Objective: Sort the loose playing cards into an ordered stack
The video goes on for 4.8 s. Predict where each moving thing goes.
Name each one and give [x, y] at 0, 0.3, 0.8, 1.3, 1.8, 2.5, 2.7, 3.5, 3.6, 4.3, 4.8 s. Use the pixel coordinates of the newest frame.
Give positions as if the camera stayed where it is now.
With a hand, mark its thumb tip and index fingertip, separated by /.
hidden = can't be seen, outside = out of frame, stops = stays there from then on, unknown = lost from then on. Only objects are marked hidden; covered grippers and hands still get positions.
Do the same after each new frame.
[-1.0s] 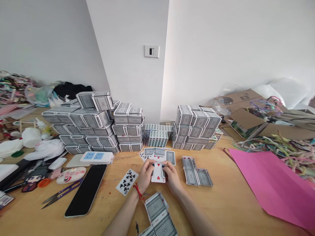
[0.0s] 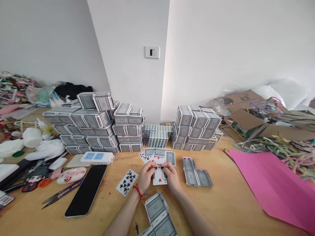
folded playing cards with red heart face: [159, 176] [159, 176] [158, 176] [158, 176] [159, 175] [157, 177] [156, 174] [155, 176] [154, 177] [154, 178] [151, 179]
right hand: [162, 169]/[163, 168] [162, 170]/[162, 169] [162, 169]/[162, 168] [163, 168]/[162, 167] [163, 169]/[162, 168] [161, 168]/[161, 170] [161, 166]/[160, 168] [159, 169]/[160, 169] [158, 170]/[160, 170] [157, 171]/[159, 172] [156, 173]/[158, 174]

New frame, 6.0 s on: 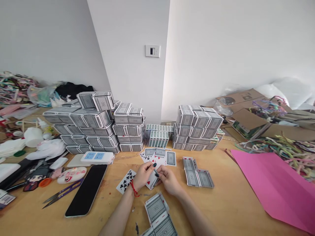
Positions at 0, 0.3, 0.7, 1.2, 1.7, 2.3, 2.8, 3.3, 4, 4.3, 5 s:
folded playing cards with red heart face: [153, 180] [153, 179] [154, 178] [155, 178] [155, 176] [155, 176] [154, 176] [155, 173] [158, 166] [156, 167] [156, 177]
left hand: [155, 166]/[152, 173] [155, 166]/[152, 171] [154, 164]/[153, 171] [156, 166]/[156, 169] [156, 166]/[154, 170] [155, 166]/[156, 167] [154, 165]/[154, 170] [154, 164]/[154, 166] [155, 165]/[153, 162] [153, 165]/[152, 164] [154, 167]/[159, 165]
right hand: [157, 174]/[158, 175] [158, 172]/[158, 175] [158, 170]/[159, 174] [159, 169]/[158, 174] [159, 169]/[160, 172] [159, 168]/[159, 172] [158, 169]/[159, 172] [159, 169]/[160, 171] [164, 164]/[164, 165] [163, 166]/[162, 161] [159, 168]/[158, 171]

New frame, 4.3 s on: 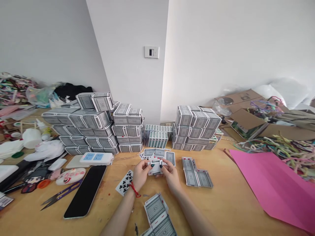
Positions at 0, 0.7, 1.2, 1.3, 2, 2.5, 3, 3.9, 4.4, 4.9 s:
folded playing cards with red heart face: [156, 168] [156, 177] [158, 168] [157, 168] [155, 170] [156, 170] [156, 171] stops
left hand: [152, 166]/[152, 165] [153, 168]/[158, 165] [152, 165]/[155, 164] [152, 166]/[154, 164] [152, 166]/[151, 169] [153, 167]/[155, 165] [152, 167]/[155, 168] [152, 168]/[154, 168] [153, 169]/[155, 165] [154, 170]/[155, 169]
right hand: [162, 166]/[161, 161] [158, 168]/[158, 172] [164, 164]/[163, 167] stops

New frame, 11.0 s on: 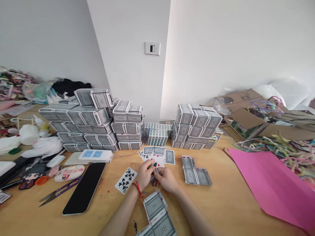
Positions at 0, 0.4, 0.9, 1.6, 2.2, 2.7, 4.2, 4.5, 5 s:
folded playing cards with red heart face: [154, 176] [154, 177] [153, 178] [152, 178] [152, 176] [151, 176] [155, 168] stops
right hand: [153, 171]/[155, 179] [153, 172]/[155, 180] [153, 174]/[155, 182] [153, 173]/[155, 182] [153, 171]/[156, 181] [153, 173]/[156, 184] [161, 163]/[158, 169] [160, 164]/[158, 171] [156, 165]/[157, 169]

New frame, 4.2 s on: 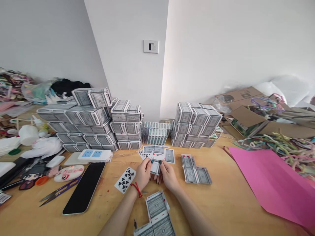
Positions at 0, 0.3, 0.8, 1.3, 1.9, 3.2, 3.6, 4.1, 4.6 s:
folded playing cards with red heart face: [155, 168] [154, 169] [155, 168] [156, 168] [155, 167] [155, 167] [156, 170] [158, 166] [160, 161]
left hand: [152, 163]/[152, 167] [152, 163]/[152, 167] [151, 163]/[151, 167] [151, 163]/[151, 172] [150, 162]/[149, 173] [152, 161]/[154, 162] [154, 167]/[159, 165] [153, 164]/[160, 164] [156, 166]/[155, 161]
right hand: [160, 162]/[158, 168] [159, 163]/[157, 170] [156, 165]/[156, 168] [160, 163]/[160, 168] [159, 164]/[161, 172] [162, 164]/[158, 160] [161, 164]/[157, 162] [165, 161]/[162, 160] [169, 159]/[169, 160]

